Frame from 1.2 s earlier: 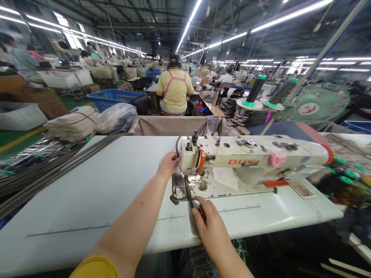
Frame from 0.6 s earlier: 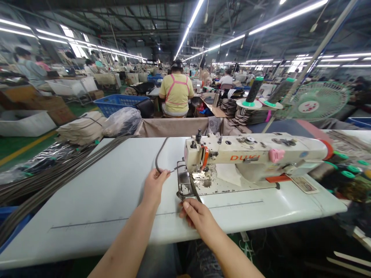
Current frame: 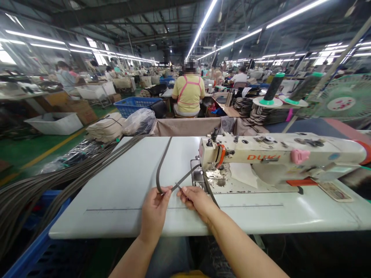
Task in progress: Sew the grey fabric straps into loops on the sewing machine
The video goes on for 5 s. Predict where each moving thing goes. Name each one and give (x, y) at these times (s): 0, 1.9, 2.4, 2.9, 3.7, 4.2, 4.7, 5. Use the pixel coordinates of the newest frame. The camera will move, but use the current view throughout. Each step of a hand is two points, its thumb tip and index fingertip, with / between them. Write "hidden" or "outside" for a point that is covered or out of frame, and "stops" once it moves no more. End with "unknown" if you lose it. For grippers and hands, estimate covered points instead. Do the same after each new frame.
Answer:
grey fabric strap: (163, 155) hidden hidden (73, 187) hidden hidden hidden hidden
grey fabric strap: (213, 198) (205, 180) (205, 180) (206, 180) (208, 189) (207, 183) (205, 176) (203, 173)
small metal thread snips: (180, 189) (212, 204) (211, 205) (211, 205) (210, 207) (220, 204) stops
right hand: (182, 185)/(179, 195) (213, 201)/(210, 189) (214, 202)/(210, 189) (214, 203)/(209, 189) (213, 206)/(210, 191) (224, 205)/(218, 191) (225, 206)/(218, 195) (225, 207)/(218, 195)

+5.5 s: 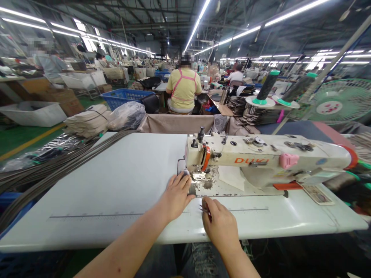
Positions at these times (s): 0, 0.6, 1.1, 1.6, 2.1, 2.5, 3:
grey fabric strap: (188, 173) (185, 162) (183, 149) (177, 140) (175, 142) (174, 151) (171, 163)
left hand: (193, 194)/(192, 179) (186, 171)/(191, 170) (188, 170)/(191, 168) (185, 176)/(187, 177) (185, 182)/(186, 183) (189, 189)/(191, 187) (189, 197)/(193, 183)

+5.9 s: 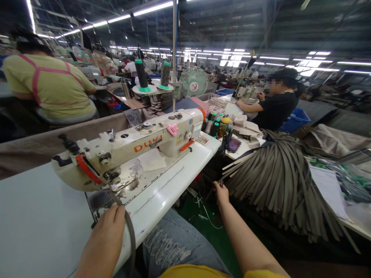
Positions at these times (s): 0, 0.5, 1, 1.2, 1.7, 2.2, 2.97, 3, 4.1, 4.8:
grey fabric strap: (132, 236) (130, 235) (134, 235) (134, 234) (135, 226) (130, 213) (109, 194) (109, 194) (100, 190) (88, 168)
grey fabric strap: hidden (219, 184) (220, 180) (224, 174) (226, 171) (204, 181) (170, 187) (170, 187) (150, 206) (120, 217)
small metal thread snips: hidden (199, 200) (203, 198) (208, 190) (214, 180) (201, 177) hidden hidden hidden (136, 220)
left hand: (117, 219)/(123, 209) (118, 217)/(121, 206) (113, 218)/(121, 207) (113, 218)/(121, 207) (118, 215)/(122, 206) (120, 211)/(124, 203) (116, 214)/(124, 203) (115, 214)/(124, 203) (109, 206)/(116, 198) (104, 176)/(103, 167)

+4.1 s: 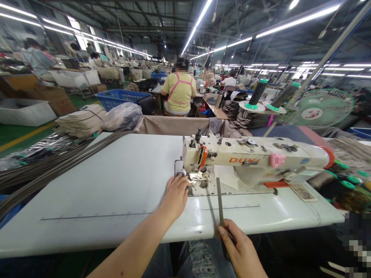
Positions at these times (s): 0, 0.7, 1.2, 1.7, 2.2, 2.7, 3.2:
grey fabric strap: (185, 173) (183, 153) (183, 151) (182, 150) (174, 142) (151, 150) (139, 155)
grey fabric strap: (222, 222) (194, 207) (192, 202) (192, 201) (193, 197) (189, 190) (189, 190)
small metal thread snips: hidden (200, 220) (198, 216) (198, 213) (200, 206) (176, 196) (160, 188)
left hand: (185, 189)/(191, 187) (188, 164)/(189, 156) unknown
right hand: (220, 226)/(218, 232) (198, 219)/(194, 201) (195, 213)/(193, 199) (195, 210)/(193, 197) (196, 204)/(194, 197) (174, 188)/(170, 197) (161, 183)/(159, 194)

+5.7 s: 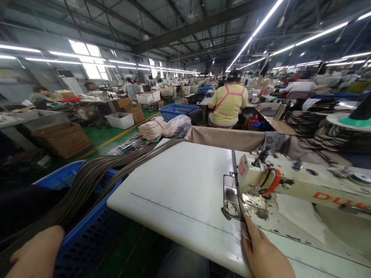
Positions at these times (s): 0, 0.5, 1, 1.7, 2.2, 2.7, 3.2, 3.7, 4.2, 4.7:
grey fabric strap: (241, 202) (243, 212) (247, 225) (246, 221) (243, 205) (240, 196) (240, 194) (233, 173) (230, 161) (221, 161)
small metal thread snips: (247, 238) (244, 239) (251, 239) (264, 247) stops
right hand: (247, 230)/(244, 215) (249, 236)/(246, 216) (253, 238)/(252, 223) (273, 253)/(263, 232) (273, 252)/(263, 232) (272, 252)/(263, 232) (272, 252)/(262, 232) (272, 253)/(263, 237) stops

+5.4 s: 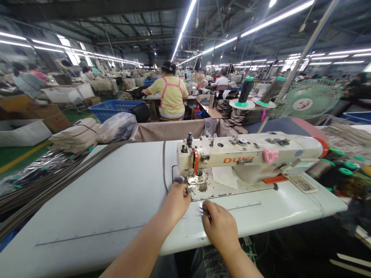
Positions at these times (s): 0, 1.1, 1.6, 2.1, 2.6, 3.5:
grey fabric strap: (163, 162) (146, 189) (186, 221) (186, 217) stops
small metal thread snips: (205, 212) (260, 233) outside outside hidden hidden
left hand: (186, 193)/(187, 192) (191, 212)/(194, 205) (188, 210)/(190, 201) (185, 210)/(187, 202) unknown
right hand: (211, 214)/(204, 206) (250, 224)/(241, 226) (329, 272)/(326, 277) outside (322, 267)/(317, 270) outside

